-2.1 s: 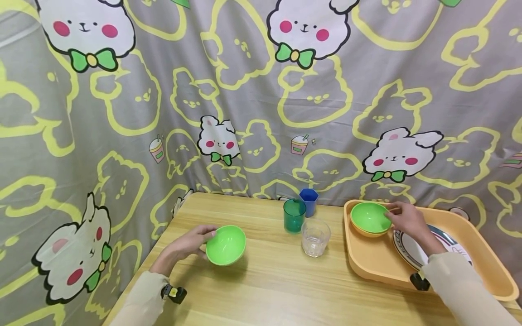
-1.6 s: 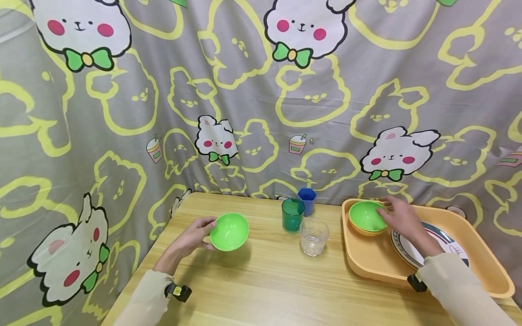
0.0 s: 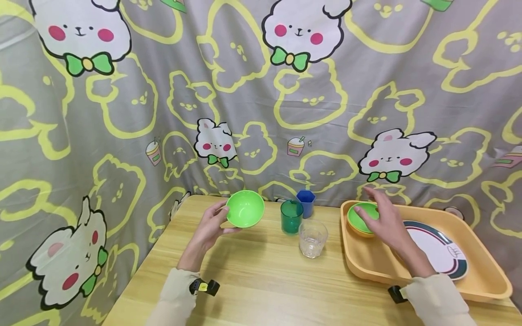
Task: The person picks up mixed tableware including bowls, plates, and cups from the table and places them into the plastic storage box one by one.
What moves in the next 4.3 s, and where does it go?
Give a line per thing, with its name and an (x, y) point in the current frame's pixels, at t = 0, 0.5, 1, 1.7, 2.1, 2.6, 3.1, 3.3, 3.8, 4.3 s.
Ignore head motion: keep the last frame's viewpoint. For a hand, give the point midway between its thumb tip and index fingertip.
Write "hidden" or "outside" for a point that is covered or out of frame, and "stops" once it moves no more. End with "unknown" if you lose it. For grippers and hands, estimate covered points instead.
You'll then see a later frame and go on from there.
green plastic bowl: (245, 209) (255, 207) (267, 208) (276, 205) (279, 208) (286, 212) (294, 218) (297, 219) stops
left hand: (232, 205) (240, 203) (253, 202) (262, 199) (265, 201) (272, 205) (281, 208) (283, 209) stops
right hand: (362, 199) (359, 199) (354, 197) (350, 198) (337, 203) (321, 209) (312, 213) (313, 213) (315, 211) (317, 209)

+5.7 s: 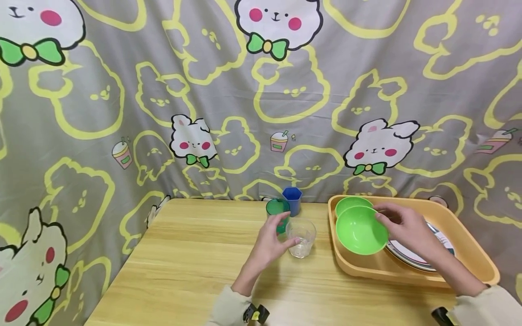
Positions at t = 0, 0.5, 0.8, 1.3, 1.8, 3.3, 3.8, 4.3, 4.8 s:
green plastic bowl: (362, 230) (371, 241) (369, 247) (372, 246) (373, 222) (356, 211) stops
clear faceted glass: (301, 239) (301, 239) (301, 239) (300, 239) (300, 239) (305, 238) (303, 232) (299, 224) (298, 219)
left hand: (295, 228) (298, 234) (299, 235) (299, 236) (299, 236) (305, 232) (303, 223) (296, 214) (296, 211)
right hand: (375, 214) (379, 224) (377, 232) (384, 231) (390, 212) (383, 206) (381, 199) (368, 201) (349, 206)

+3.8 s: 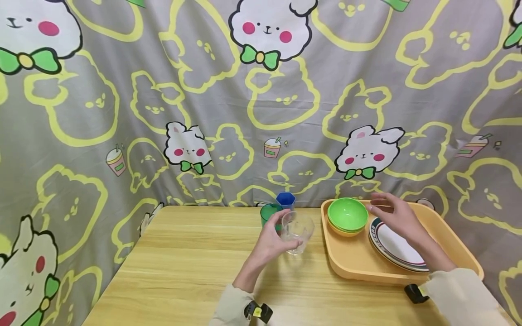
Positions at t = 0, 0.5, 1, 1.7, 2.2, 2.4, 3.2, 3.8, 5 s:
clear faceted glass: (297, 232) (292, 223) (293, 219) (308, 221) (314, 222) (316, 223) (340, 224) (356, 226) (357, 246)
left hand: (297, 226) (290, 217) (290, 214) (304, 214) (311, 216) (312, 217) (290, 209) (275, 203) (272, 216)
right hand: (371, 202) (358, 203) (340, 208) (326, 217) (325, 218) (325, 219) (348, 218) (364, 219) (363, 244)

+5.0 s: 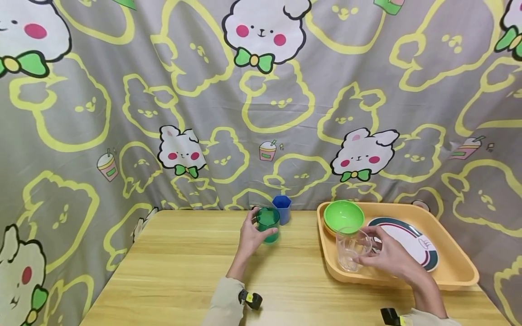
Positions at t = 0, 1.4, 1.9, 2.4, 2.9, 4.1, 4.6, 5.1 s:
left hand: (268, 220) (268, 219) (266, 213) (269, 214) (268, 214) (274, 216) (276, 217) (281, 219)
right hand: (360, 247) (358, 249) (361, 231) (353, 220) (334, 217) (294, 215) (286, 220) (289, 221)

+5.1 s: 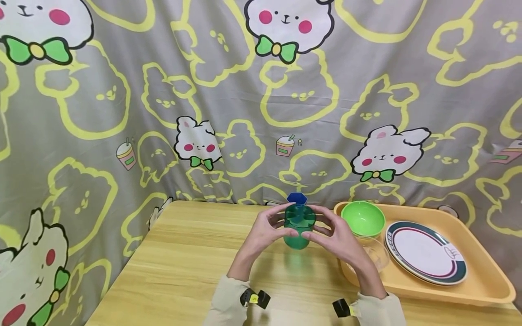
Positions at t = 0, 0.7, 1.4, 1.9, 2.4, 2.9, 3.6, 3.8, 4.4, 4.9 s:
translucent green cup: (299, 226) (323, 227) (366, 234) (387, 238) (388, 244) (389, 245) (389, 244) (390, 245) (394, 251) (392, 255)
left hand: (298, 218) (292, 212) (289, 201) (292, 201) (296, 203) (298, 204) (297, 203) (296, 202) (295, 198) (293, 197)
right hand: (307, 221) (329, 218) (368, 225) (384, 232) (385, 241) (382, 246) stops

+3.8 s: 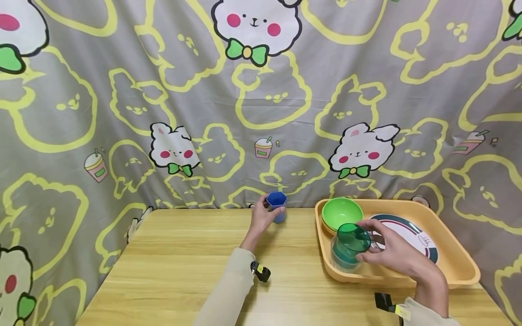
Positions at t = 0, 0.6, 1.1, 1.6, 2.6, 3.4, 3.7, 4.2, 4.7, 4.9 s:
translucent green cup: (351, 244) (354, 251) (353, 255) (353, 256) (338, 257) stops
blue hexagonal cup: (277, 206) (275, 204) (272, 206) (270, 211) (271, 219) (278, 224) (280, 226) (283, 232) (285, 233) (288, 233)
left hand: (278, 203) (276, 199) (273, 198) (270, 203) (276, 210) (283, 217) (284, 220) (285, 224) (287, 225) (289, 226)
right hand: (358, 241) (358, 241) (358, 242) (358, 242) (347, 221) (312, 217) (304, 220) (295, 224) stops

